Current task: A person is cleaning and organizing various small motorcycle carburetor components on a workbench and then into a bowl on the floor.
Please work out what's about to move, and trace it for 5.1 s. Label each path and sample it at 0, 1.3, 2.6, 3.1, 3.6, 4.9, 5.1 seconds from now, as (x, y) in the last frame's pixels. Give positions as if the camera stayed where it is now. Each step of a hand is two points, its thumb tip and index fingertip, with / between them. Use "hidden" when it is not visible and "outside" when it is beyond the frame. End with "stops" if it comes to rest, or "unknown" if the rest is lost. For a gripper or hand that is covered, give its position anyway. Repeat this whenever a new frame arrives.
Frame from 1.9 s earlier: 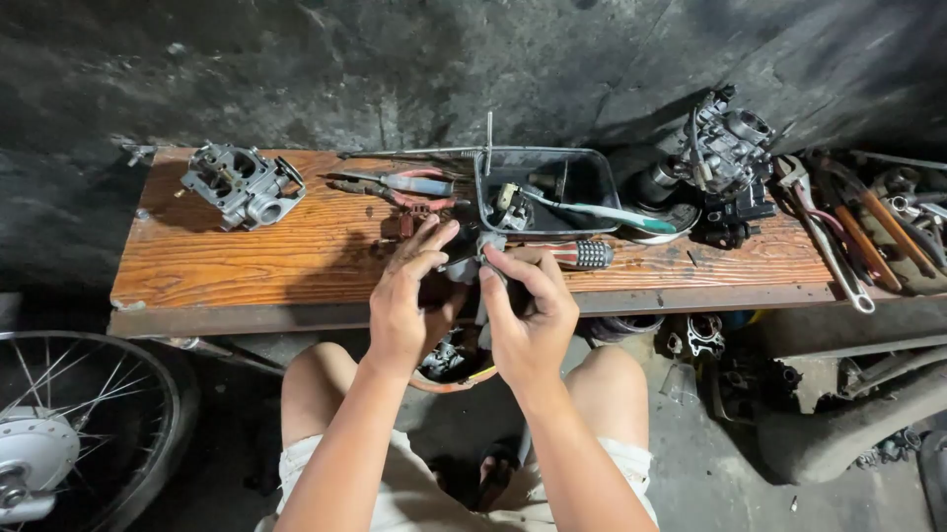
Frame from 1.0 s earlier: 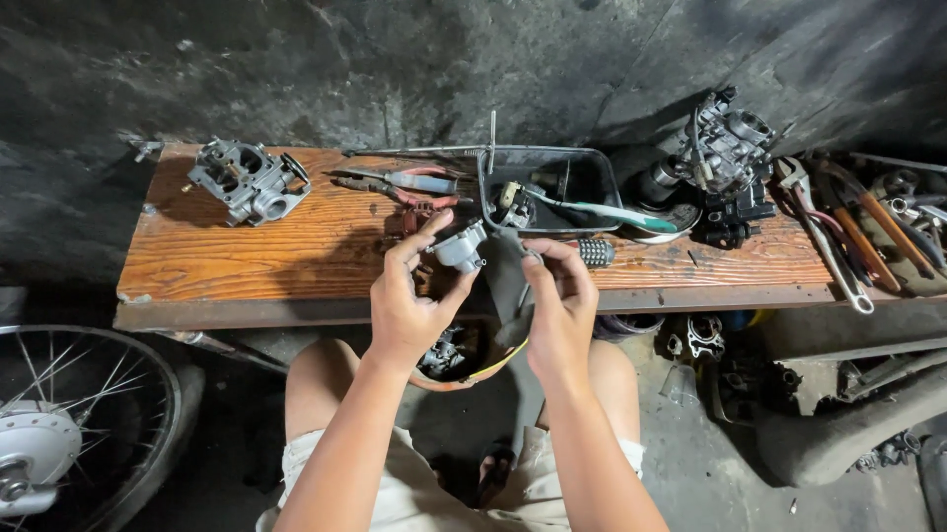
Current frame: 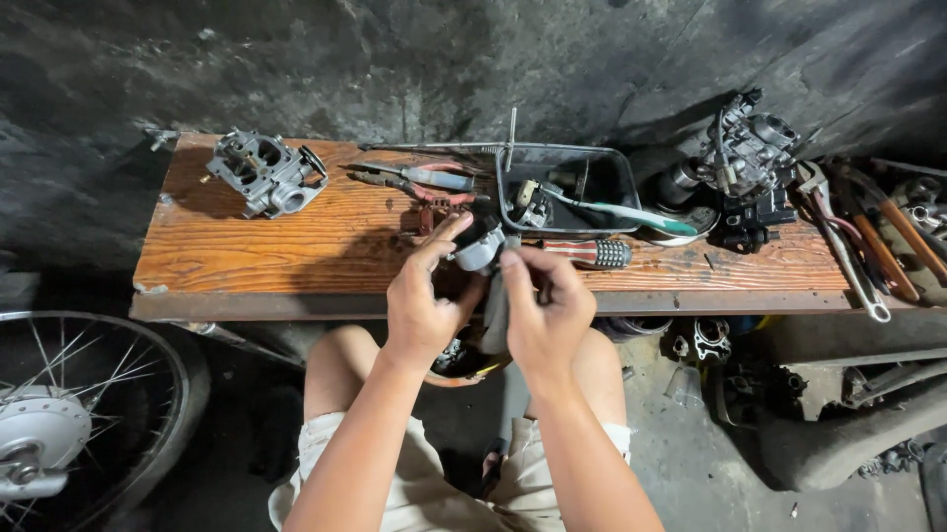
small metal carburetor float bowl: (479, 247) (473, 246) (499, 247) (458, 252) (467, 264) (464, 253) (468, 250)
grey cleaning rag: (499, 301) (495, 302) (517, 307) (518, 302) (505, 248) (478, 258) (489, 267)
left hand: (484, 258)/(458, 246) (489, 261)/(457, 239) (514, 306)/(471, 212) (446, 277)/(451, 224) (510, 300)/(443, 234) (483, 288)/(460, 207) (479, 299)/(464, 218)
right hand: (509, 260)/(512, 255) (486, 276)/(489, 269) (516, 271)/(528, 269) (564, 260)/(562, 250) (515, 274)/(515, 235) (479, 297)/(464, 297) (501, 302)/(483, 303)

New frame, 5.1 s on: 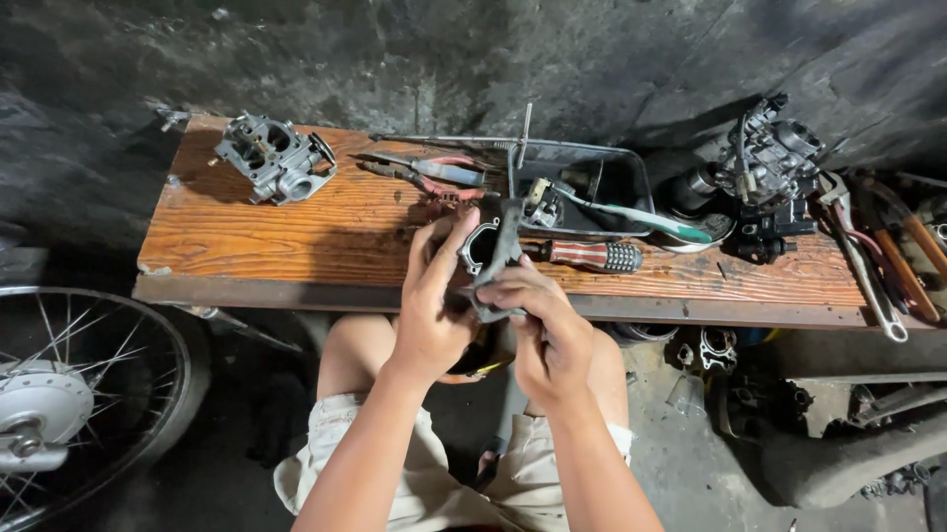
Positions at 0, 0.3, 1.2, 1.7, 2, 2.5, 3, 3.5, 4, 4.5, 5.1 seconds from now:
small metal carburetor float bowl: (479, 247) (484, 235) (491, 240) (481, 236) (482, 238) (492, 240) (482, 236) (463, 244) (474, 240) (459, 248) (453, 246)
grey cleaning rag: (502, 266) (535, 303) (488, 264) (537, 297) (495, 251) (504, 290) (541, 277) (499, 294) (510, 281) (518, 283) (495, 275)
left hand: (488, 297)/(478, 215) (501, 250)/(478, 195) (484, 246)/(497, 215) (464, 239)/(474, 198) (467, 247)/(475, 204) (480, 265)/(486, 209) (505, 272)/(474, 199) (480, 280)/(471, 205) (510, 293)/(484, 198) (448, 260)/(467, 215) (461, 265)/(466, 232)
right hand: (512, 303)/(493, 302) (575, 274)/(560, 258) (492, 270)/(485, 261) (558, 257)/(552, 251) (493, 262)/(493, 241) (499, 270)/(488, 269) (557, 244)/(541, 229) (483, 287)/(470, 259) (486, 282)/(487, 266) (519, 262)/(507, 238) (486, 292)/(462, 256)

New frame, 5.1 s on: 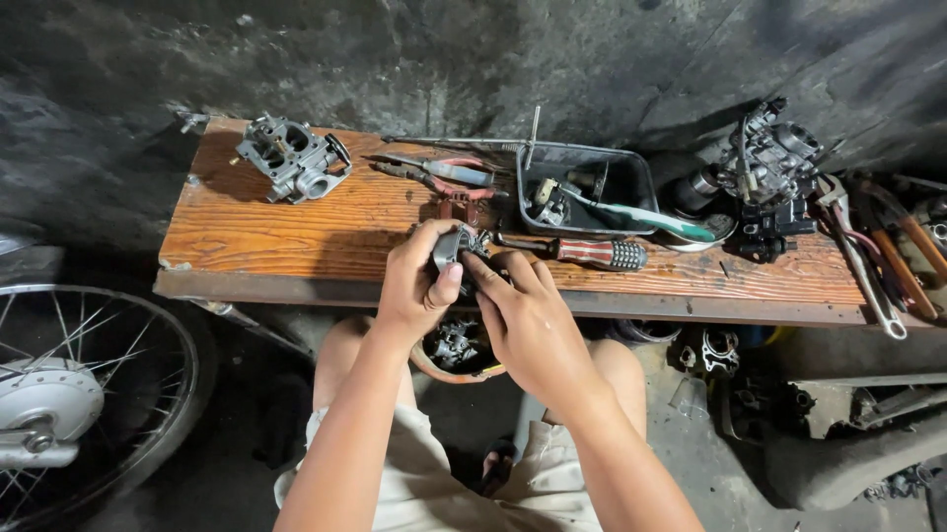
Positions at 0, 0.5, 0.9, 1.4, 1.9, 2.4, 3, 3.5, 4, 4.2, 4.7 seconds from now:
grey cleaning rag: (496, 276) (497, 301) (516, 299) (502, 330) (467, 279) (500, 325) (469, 301) (472, 321) (498, 281) (503, 279) (473, 286)
left hand: (463, 266)/(467, 235) (461, 271)/(466, 232) (446, 255)/(467, 236) (452, 270)/(469, 243) (452, 269)/(463, 238) (453, 270)/(465, 236) (462, 277)/(466, 232) (448, 287)/(460, 236) (485, 293)/(471, 221) (494, 293)/(462, 228) (479, 281)/(474, 222)
right hand: (487, 293)/(463, 258) (476, 296)/(463, 285) (520, 276)/(498, 257) (482, 289)/(464, 304) (468, 292)/(449, 265) (490, 282)/(478, 309) (470, 306)/(456, 266) (452, 312)/(456, 289) (484, 289)/(485, 270) (491, 291)/(487, 264) (459, 274)/(459, 253)

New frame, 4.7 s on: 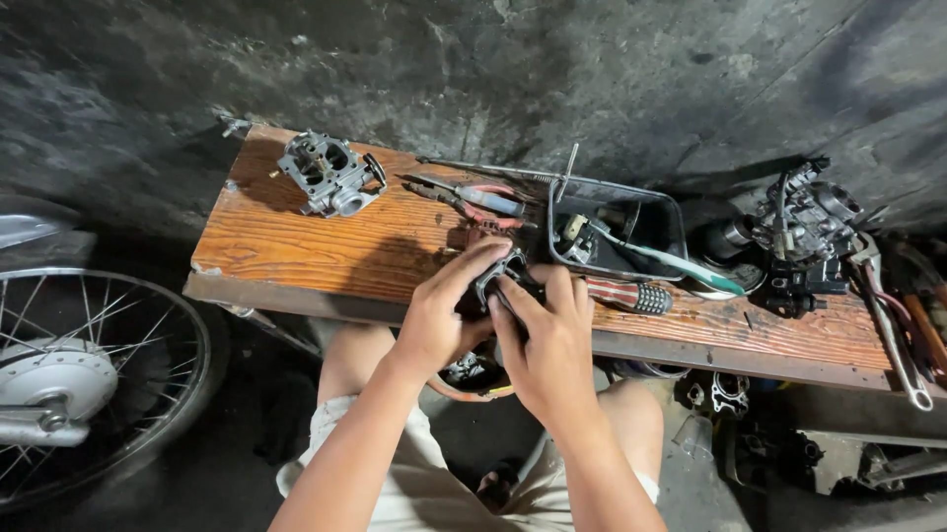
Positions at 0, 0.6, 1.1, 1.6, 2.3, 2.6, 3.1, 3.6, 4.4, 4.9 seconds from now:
small metal carburetor float bowl: (499, 275) (501, 275) (504, 279) (514, 280) (512, 279) (518, 284) (507, 283) (567, 301) (565, 263) (543, 272)
grey cleaning rag: (507, 310) (512, 331) (540, 327) (522, 337) (534, 310) (526, 340) (534, 322) (534, 320) (568, 317) (534, 310)
left hand: (510, 305)/(512, 247) (514, 307)/(507, 247) (528, 309)/(507, 250) (522, 302)/(520, 255) (524, 295)/(518, 252) (525, 303)/(532, 261) (519, 300)/(521, 255) (517, 306)/(536, 273) (503, 307)/(512, 310) (561, 311)/(529, 261)
right hand: (495, 297)/(496, 276) (502, 305)/(488, 304) (548, 315)/(532, 280) (519, 313)/(506, 292) (524, 311)/(520, 282) (529, 309)/(512, 305) (582, 307)/(559, 259) (550, 295)/(544, 279) (611, 283)/(620, 252) (548, 325)/(573, 276)

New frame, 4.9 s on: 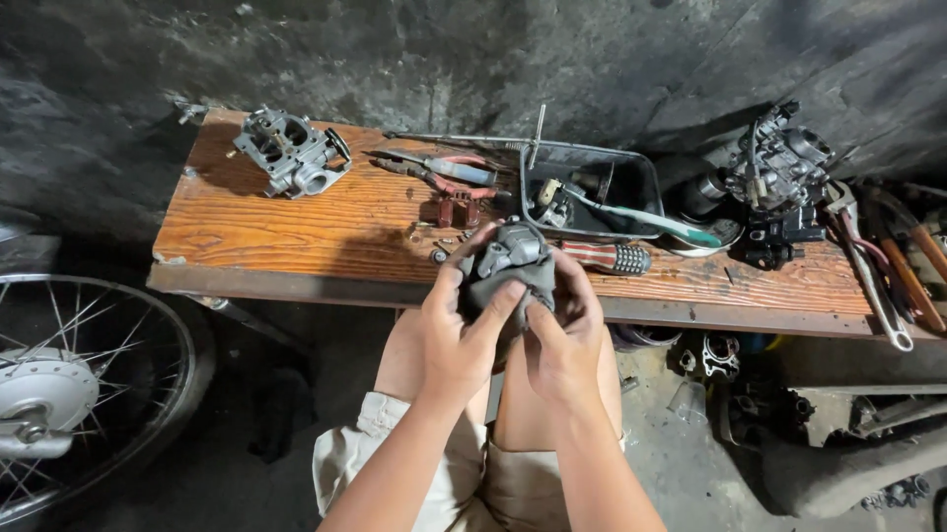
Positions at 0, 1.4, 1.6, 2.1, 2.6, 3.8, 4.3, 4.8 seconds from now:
grey cleaning rag: (506, 287) (486, 269) (479, 266) (476, 265) (472, 267) (465, 276) (461, 283) (487, 285)
left hand: (531, 286)/(497, 237) (484, 249)/(487, 258) (477, 245)/(478, 252) (500, 247)/(485, 254) (476, 236)/(467, 246) (468, 253)/(450, 253) (432, 259)/(429, 262) (514, 264)/(498, 257)
right hand: (522, 301)/(546, 251) (519, 291)/(540, 230) (511, 293)/(537, 233) (501, 292)/(536, 233) (513, 286)/(541, 232) (498, 280)/(541, 229) (518, 284)/(550, 229) (488, 295)/(533, 242)

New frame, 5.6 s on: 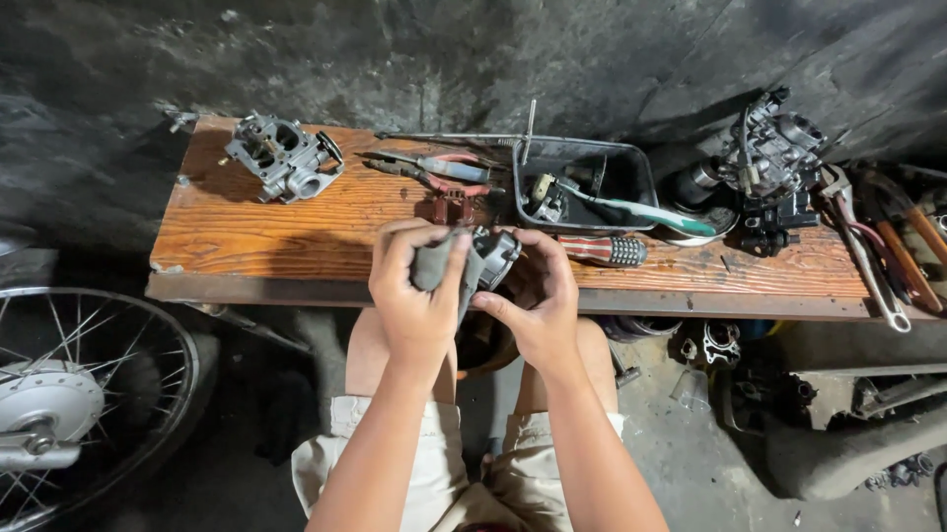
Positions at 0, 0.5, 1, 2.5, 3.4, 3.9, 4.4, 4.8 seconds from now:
small metal carburetor float bowl: (496, 256) (494, 252) (500, 248) (589, 258) (637, 274) (634, 272) (617, 265) (520, 266)
grey cleaning rag: (447, 267) (450, 260) (450, 264) (362, 256) (350, 260) (350, 261) (355, 262) (393, 265)
left hand: (468, 235)/(451, 238) (474, 232)/(456, 237) (476, 240)/(457, 241) (321, 220)/(339, 228) (304, 225)/(330, 238) (300, 222)/(333, 241) (316, 222)/(332, 235) (374, 220)/(381, 226)
right hand: (470, 300)/(518, 238) (468, 290)/(516, 231) (479, 280)/(523, 225) (652, 264)/(574, 225) (645, 263)/(635, 249) (638, 261)/(633, 248) (656, 257)/(600, 236) (553, 292)/(526, 221)

